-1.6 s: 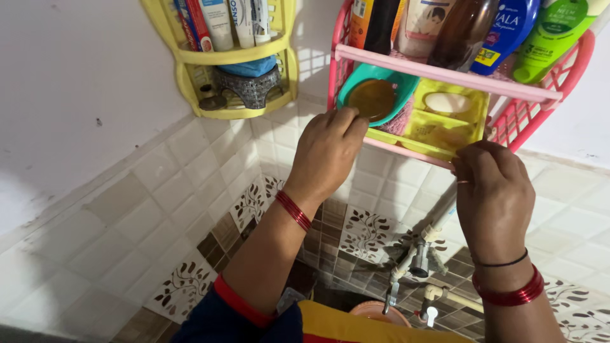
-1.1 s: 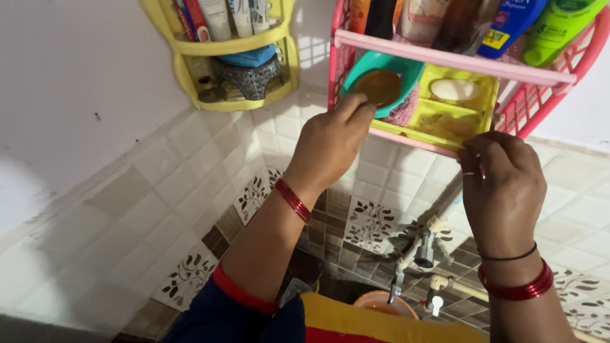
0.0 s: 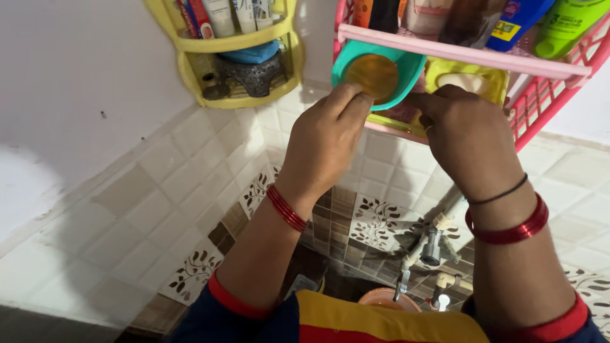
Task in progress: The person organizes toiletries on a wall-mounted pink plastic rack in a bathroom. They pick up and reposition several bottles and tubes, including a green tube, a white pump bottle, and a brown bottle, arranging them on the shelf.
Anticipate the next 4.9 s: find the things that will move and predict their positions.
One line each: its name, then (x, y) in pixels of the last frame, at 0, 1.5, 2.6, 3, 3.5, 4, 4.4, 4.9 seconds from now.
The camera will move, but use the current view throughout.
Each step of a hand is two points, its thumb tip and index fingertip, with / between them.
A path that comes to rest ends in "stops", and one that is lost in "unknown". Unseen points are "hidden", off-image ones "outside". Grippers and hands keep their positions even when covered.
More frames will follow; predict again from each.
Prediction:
pink mesh scrubber: (404, 111) (506, 119) (390, 164) (311, 183) (284, 211) (225, 238) hidden hidden
left hand: (364, 116)/(368, 99) (362, 126)/(370, 117) (352, 130)/(356, 102) (290, 141)/(297, 118) (253, 146)/(259, 124) (250, 143)/(249, 123) (307, 146)/(309, 119) (388, 154)/(394, 109)
right hand: (422, 117)/(411, 102) (575, 179)/(574, 165) (446, 170)/(450, 170) (363, 172)/(365, 169) (324, 196)/(319, 191) (319, 176)/(318, 168) (357, 162)/(361, 149) (416, 161)/(432, 128)

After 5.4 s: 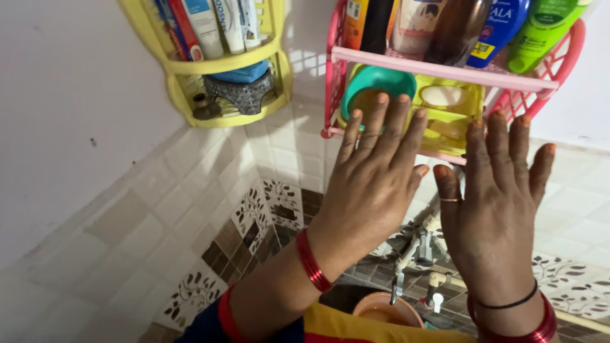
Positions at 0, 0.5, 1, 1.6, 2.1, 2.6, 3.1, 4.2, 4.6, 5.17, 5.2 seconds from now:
blue Ujala bottle: (499, 29) (499, 29) (499, 29) (499, 29) (499, 29) (499, 29) (499, 29) (499, 29) (499, 29) outside outside
left hand: (427, 171)/(420, 113) (448, 170)/(442, 116) (456, 175)/(448, 123) (442, 174)/(427, 123) (430, 172)/(410, 121) (403, 180)/(383, 126) (382, 180)/(360, 125) (348, 166)/(329, 106) (372, 174)/(358, 113) (328, 169)/(308, 113) (328, 169)/(307, 112)
right hand: (439, 166)/(478, 124) (467, 171)/(505, 132) (483, 176)/(518, 146) (487, 181)/(516, 147) (476, 182)/(502, 144) (457, 178)/(479, 145) (472, 168)/(490, 145) (439, 147)/(458, 115) (474, 92)/(498, 58) (434, 45)/(469, 21) (436, 45)/(466, 20)

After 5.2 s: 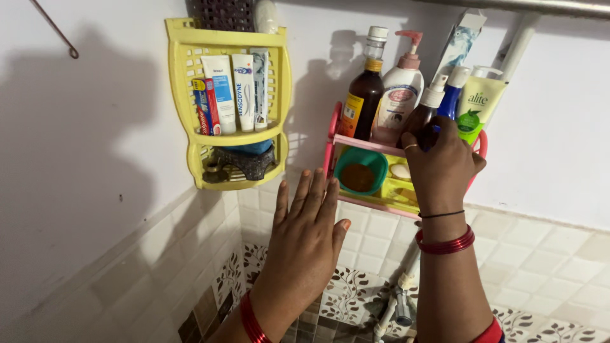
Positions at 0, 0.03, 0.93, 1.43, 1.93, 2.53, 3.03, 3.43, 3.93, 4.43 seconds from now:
blue Ujala bottle: (449, 101) (448, 103) (447, 109) (447, 118) stops
left hand: (350, 224)/(333, 182) (349, 224)/(332, 182) (353, 232)/(339, 190) (395, 191)/(388, 151) (408, 177)/(408, 140) (425, 179)/(426, 141) (436, 182)/(435, 142) (437, 181)/(437, 139) (435, 178)/(433, 140) (434, 177)/(431, 140)
right hand: (408, 140)/(428, 127) (410, 140)/(427, 126) (398, 144)/(443, 125) (415, 176)/(435, 154) (418, 189)/(440, 154) (482, 142)/(498, 136) (471, 127)/(487, 121) (477, 128)/(486, 125) (472, 124)/(484, 126) (454, 135)/(466, 134)

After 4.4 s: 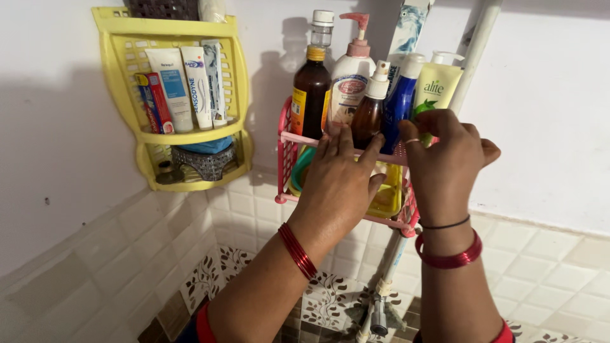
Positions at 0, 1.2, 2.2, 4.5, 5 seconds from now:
right hand: (405, 128)/(417, 126) (446, 121)/(455, 118) (465, 111)/(475, 102) (401, 273)/(402, 275) (376, 287)/(377, 289)

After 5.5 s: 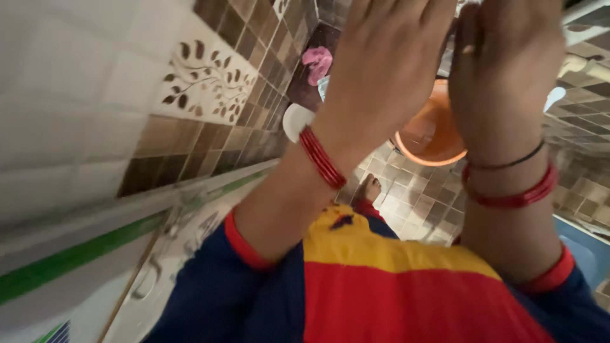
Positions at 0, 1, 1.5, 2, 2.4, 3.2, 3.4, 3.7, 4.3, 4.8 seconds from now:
green Alite tube: hidden hidden hidden hidden hidden hidden (475, 39) (528, 40) hidden hidden
right hand: (487, 28)/outside outside outside outside outside (469, 31)/outside (471, 62)/(505, 16) (512, 95)/(590, 21) unknown

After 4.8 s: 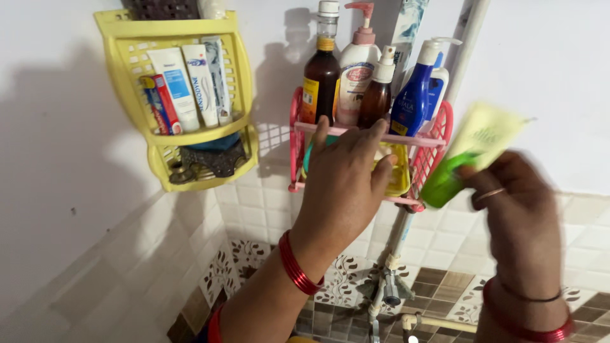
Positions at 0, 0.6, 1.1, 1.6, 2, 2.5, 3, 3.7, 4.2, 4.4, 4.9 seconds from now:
green Alite tube: (471, 154) (452, 93) (437, 90) (442, 99) (444, 96) (435, 96) (434, 84) (425, 81) stops
blue Ujala bottle: (412, 98) (412, 98) (412, 98) (412, 98) (412, 98) (412, 98) (412, 98) (402, 103) (412, 105) (410, 106) (397, 105)
left hand: (390, 159)/(384, 123) (377, 154)/(356, 114) (375, 161)/(355, 124) (375, 164)/(356, 128) stops
right hand: (461, 175)/(465, 164) (451, 105)/(469, 108) (445, 108)/(453, 105) (452, 112)/(448, 90) (442, 96)/(446, 85) (468, 100)/(462, 96) (439, 108)/(441, 100) (421, 121)/(436, 111) (432, 123)/(437, 113) (428, 125)/(436, 116) (411, 127)/(420, 119)

